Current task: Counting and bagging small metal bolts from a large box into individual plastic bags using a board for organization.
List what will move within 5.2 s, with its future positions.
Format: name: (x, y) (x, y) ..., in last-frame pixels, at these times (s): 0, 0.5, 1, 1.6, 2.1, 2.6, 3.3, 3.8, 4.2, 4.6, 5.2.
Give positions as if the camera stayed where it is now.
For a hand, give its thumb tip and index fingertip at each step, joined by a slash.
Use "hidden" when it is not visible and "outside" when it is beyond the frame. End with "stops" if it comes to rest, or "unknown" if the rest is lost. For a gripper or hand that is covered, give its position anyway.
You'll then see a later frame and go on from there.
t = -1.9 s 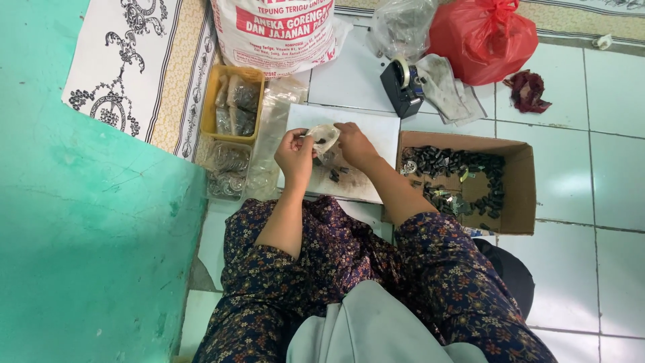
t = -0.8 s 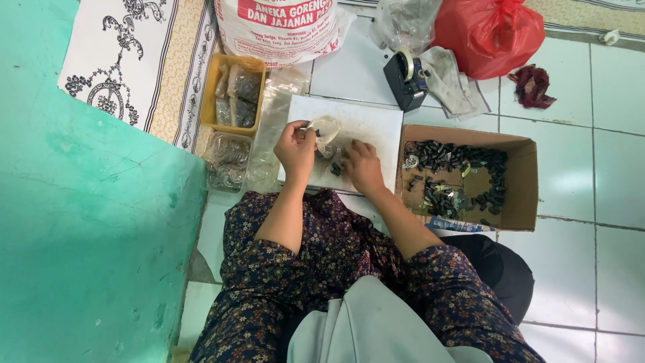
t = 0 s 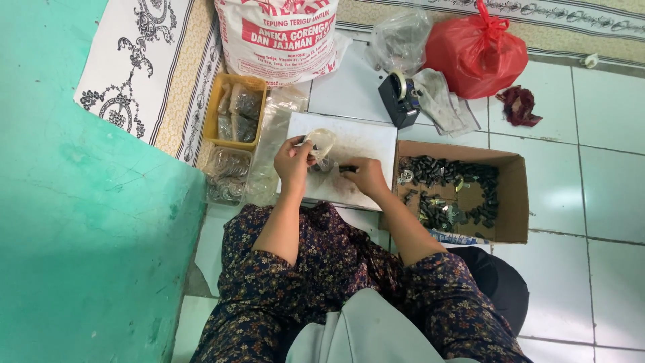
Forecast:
small clear plastic bag of bolts: (321, 148) (317, 150) (328, 153) (350, 158) (350, 166) (348, 168) (349, 177) (348, 174) (349, 178) stops
handful of small dark bolts: (344, 169) (321, 139) hidden hidden hidden hidden hidden hidden hidden hidden hidden
left hand: (308, 143)/(306, 140) (306, 142)/(307, 138) (315, 147)/(312, 144) (330, 146)/(329, 142) (350, 158)/(340, 123) (346, 155)/(332, 175) (331, 155)/(340, 155) (330, 137)/(337, 131) (338, 165)/(337, 155) (332, 163)/(339, 162) (343, 170)/(337, 161)
right hand: (344, 176)/(342, 167) (323, 142)/(313, 132) (340, 143)/(337, 130) (371, 142)/(367, 133) (374, 160)/(375, 154) (354, 175)/(359, 136) (369, 153)/(362, 147) (355, 158)/(358, 151) (360, 165)/(360, 158) (350, 172)/(354, 159) (356, 164)/(359, 153)

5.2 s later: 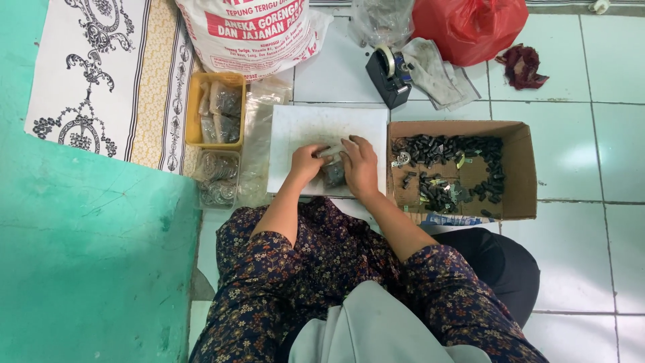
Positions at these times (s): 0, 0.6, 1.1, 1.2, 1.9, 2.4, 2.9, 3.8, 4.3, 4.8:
right hand: (343, 151)/(344, 139) (325, 173)/(331, 153) (321, 174)/(330, 154) (336, 145)/(338, 139) (398, 88)/(399, 89) (400, 83)/(417, 82) (407, 114)/(420, 110) (337, 163)/(339, 164) (334, 162)/(342, 157) (330, 165)/(345, 145)

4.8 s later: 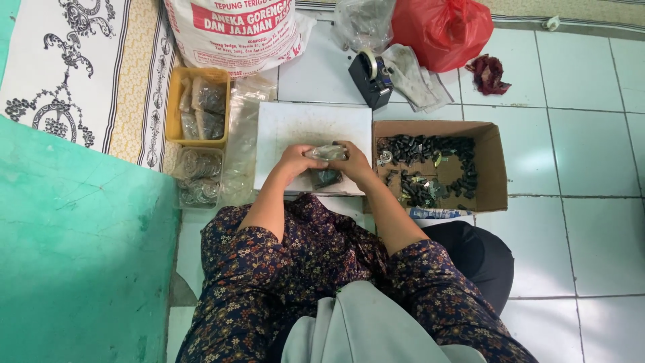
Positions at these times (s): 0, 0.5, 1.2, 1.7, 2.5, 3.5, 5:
small clear plastic bag of bolts: (326, 164) (327, 156) (327, 147) (328, 144) (285, 127) (189, 117) (215, 123)
left hand: (329, 165)/(321, 154) (311, 154)/(315, 141) (321, 131)/(307, 128) (319, 133)/(311, 134) (278, 122)/(271, 130) (190, 130)/(184, 126) (397, 198)/(402, 192)
right hand: (322, 163)/(337, 143) (343, 172)/(335, 165) (331, 150)/(337, 142) (324, 155)/(332, 133) (282, 138)/(297, 114) (206, 137)/(200, 131) (423, 199)/(419, 192)

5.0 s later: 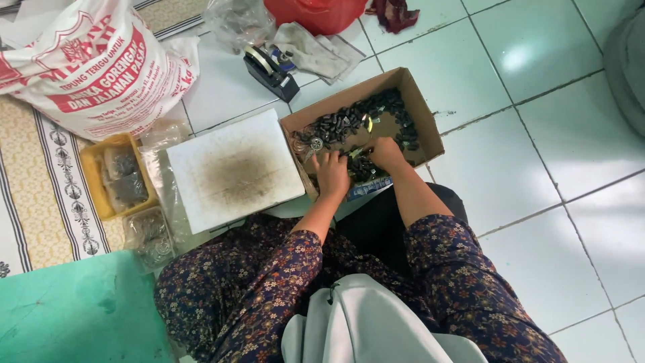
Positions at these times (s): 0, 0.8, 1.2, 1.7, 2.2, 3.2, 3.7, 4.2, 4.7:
small dark metal bolt: hidden (348, 155) (346, 153) (344, 152) (344, 151) (327, 152) (320, 158) (276, 175) (210, 203)
left hand: (342, 170)/(343, 161) (347, 162)/(346, 148) (342, 156)/(340, 151) (338, 157)/(339, 151) (340, 156)/(340, 151) (329, 156)/(325, 150) (323, 164)/(320, 158) (277, 181)/(276, 172) (214, 200)/(212, 194)
right hand: (371, 156)/(365, 150) (353, 156)/(353, 150) (351, 155)/(353, 153) (351, 152)/(352, 151) (352, 149)/(353, 150) (336, 147)/(335, 148) (327, 158)/(327, 160) (280, 179)/(279, 171) (220, 203)/(217, 195)

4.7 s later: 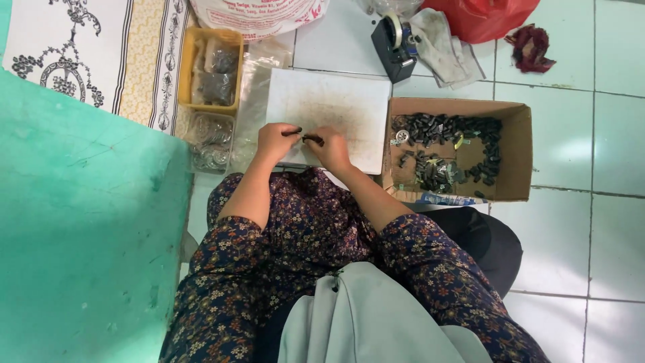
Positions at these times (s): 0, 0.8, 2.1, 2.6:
left hand: (297, 136)/(296, 129) (296, 128)/(296, 121) (417, 167)/(421, 163) (424, 164)/(426, 158)
right hand: (308, 142)/(308, 134) (308, 145)/(308, 132) (439, 167)/(442, 169) (431, 164)/(432, 163)

